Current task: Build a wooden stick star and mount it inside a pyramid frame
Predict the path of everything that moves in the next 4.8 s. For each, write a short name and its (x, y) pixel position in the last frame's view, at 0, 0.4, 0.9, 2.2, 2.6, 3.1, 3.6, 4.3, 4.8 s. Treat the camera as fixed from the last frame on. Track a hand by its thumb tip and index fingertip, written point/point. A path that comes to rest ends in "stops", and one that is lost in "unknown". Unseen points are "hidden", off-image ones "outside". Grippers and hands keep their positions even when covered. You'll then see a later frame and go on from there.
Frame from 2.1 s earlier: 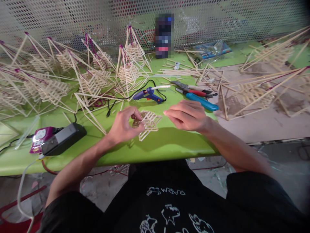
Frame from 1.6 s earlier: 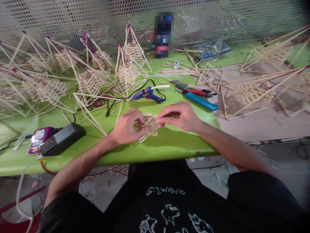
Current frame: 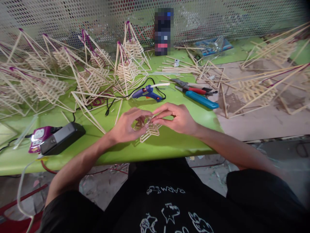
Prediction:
small layered wooden stick star: (148, 127) (148, 127) (147, 126) (146, 122) (141, 118) (139, 115) (136, 111) (143, 120) (144, 123)
left hand: (146, 126)/(152, 115) (146, 125)/(152, 113) (146, 125)/(151, 115) (148, 122)/(148, 122) (141, 113)/(141, 116) (138, 111)/(138, 112) (134, 108)/(136, 109) (143, 116)/(142, 118) (147, 121)/(146, 121)
right hand: (153, 124)/(152, 114) (153, 121)/(151, 118) (154, 122)/(153, 115) (158, 113)/(153, 111) (166, 110)/(160, 111) (165, 111)/(164, 114) (170, 111)/(168, 114) (157, 125)/(158, 125) (157, 127)/(157, 126)

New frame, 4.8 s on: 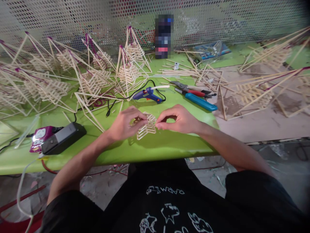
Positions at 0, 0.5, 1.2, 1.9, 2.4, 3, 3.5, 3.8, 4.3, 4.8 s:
small layered wooden stick star: (145, 124) (147, 127) (147, 127) (146, 125) (144, 125) (146, 120) (146, 120) (142, 115) (140, 110) (143, 114)
left hand: (148, 121)/(146, 122) (150, 125)/(149, 126) (150, 124)/(149, 124) (148, 121)/(148, 120) (147, 120)/(153, 113) (141, 112)/(145, 102) (142, 112)/(146, 104) (137, 106)/(141, 104) (134, 104)/(136, 104) (138, 109)/(139, 106)
right hand: (157, 128)/(157, 127) (155, 122)/(154, 121) (155, 122)/(153, 121) (152, 121)/(153, 123) (155, 124)/(153, 125) (156, 130)/(151, 133) (155, 132)/(152, 134) (158, 134)/(156, 137) (159, 136)/(158, 138) (151, 124)/(152, 121)

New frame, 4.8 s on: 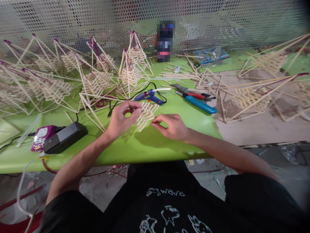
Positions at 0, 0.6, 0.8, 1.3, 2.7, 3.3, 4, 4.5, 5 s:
small layered wooden stick star: (145, 115) (143, 113) (143, 113) (144, 117) (145, 113) (143, 113) (145, 121) (147, 125) (147, 124)
left hand: (140, 110)/(141, 108) (137, 108)/(139, 105) (138, 110)/(139, 105) (140, 115)/(143, 106) (144, 124)/(145, 104) (144, 122)/(148, 106) (148, 132)/(151, 115) (153, 127)/(153, 121) (151, 124)/(151, 123)
right hand: (152, 125)/(153, 123) (159, 121)/(156, 122) (158, 122)/(156, 123) (161, 120)/(156, 121) (165, 120)/(157, 121) (162, 119)/(157, 117) (156, 118)/(155, 117) (155, 124)/(156, 125) (155, 122)/(156, 120)

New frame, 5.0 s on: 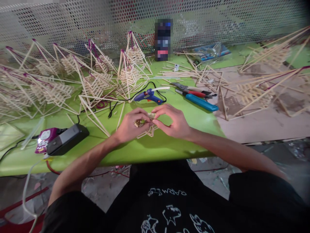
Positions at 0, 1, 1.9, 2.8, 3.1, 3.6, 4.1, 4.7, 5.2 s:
small layered wooden stick star: (147, 124) (146, 121) (145, 119) (143, 110) (142, 108) (142, 108) (144, 112) (145, 114) (146, 115)
left hand: (151, 123)/(151, 123) (143, 114)/(142, 115) (149, 130)/(151, 109) (142, 121)/(144, 101) (142, 120)/(142, 101) (143, 119)/(140, 100) (143, 121)/(146, 101) (144, 123)/(148, 103) (145, 125)/(149, 104)

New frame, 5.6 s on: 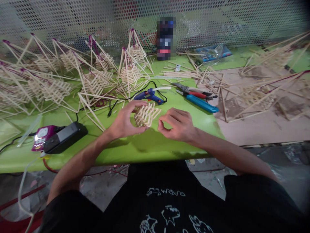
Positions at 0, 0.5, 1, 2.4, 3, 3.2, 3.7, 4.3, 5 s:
left hand: (146, 126)/(148, 106) (146, 126)/(147, 108) (147, 123)/(145, 107) (149, 125)/(145, 108) (150, 126)/(147, 109) (149, 126)/(147, 108) (151, 127)/(145, 110) (151, 128)/(145, 112) (151, 128)/(150, 111)
right hand: (161, 121)/(162, 124) (162, 120)/(162, 123) (160, 119)/(159, 119) (161, 124)/(162, 127) (160, 126)/(162, 127) (162, 127)/(162, 127) (160, 128)/(164, 131) (159, 127)/(164, 131) (158, 126)/(159, 129)

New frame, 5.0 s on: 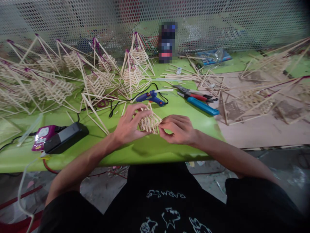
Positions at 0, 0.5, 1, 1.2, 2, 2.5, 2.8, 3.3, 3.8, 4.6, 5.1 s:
small layered wooden stick star: (149, 120) (149, 121) (149, 123) (149, 123) (152, 123) (153, 124) (153, 126) (152, 127) (149, 121) (149, 125) (150, 127)
left hand: (153, 130)/(153, 113) (155, 133)/(150, 114) (146, 119)/(146, 119) (144, 116)/(145, 116) (140, 111)/(141, 113) (141, 116)/(141, 114) (146, 121)/(152, 118) (144, 120)/(146, 121) (144, 119)/(143, 119) (149, 124)/(148, 124) (151, 126)/(153, 126)
right hand: (160, 128)/(161, 130) (158, 125)/(159, 125) (159, 128)/(158, 131) (159, 128)/(159, 130) (161, 125)/(156, 112) (161, 127)/(156, 119) (161, 129)/(155, 122) (162, 133)/(158, 127) (159, 134)/(155, 131) (159, 141)/(154, 140) (153, 142)/(154, 143)

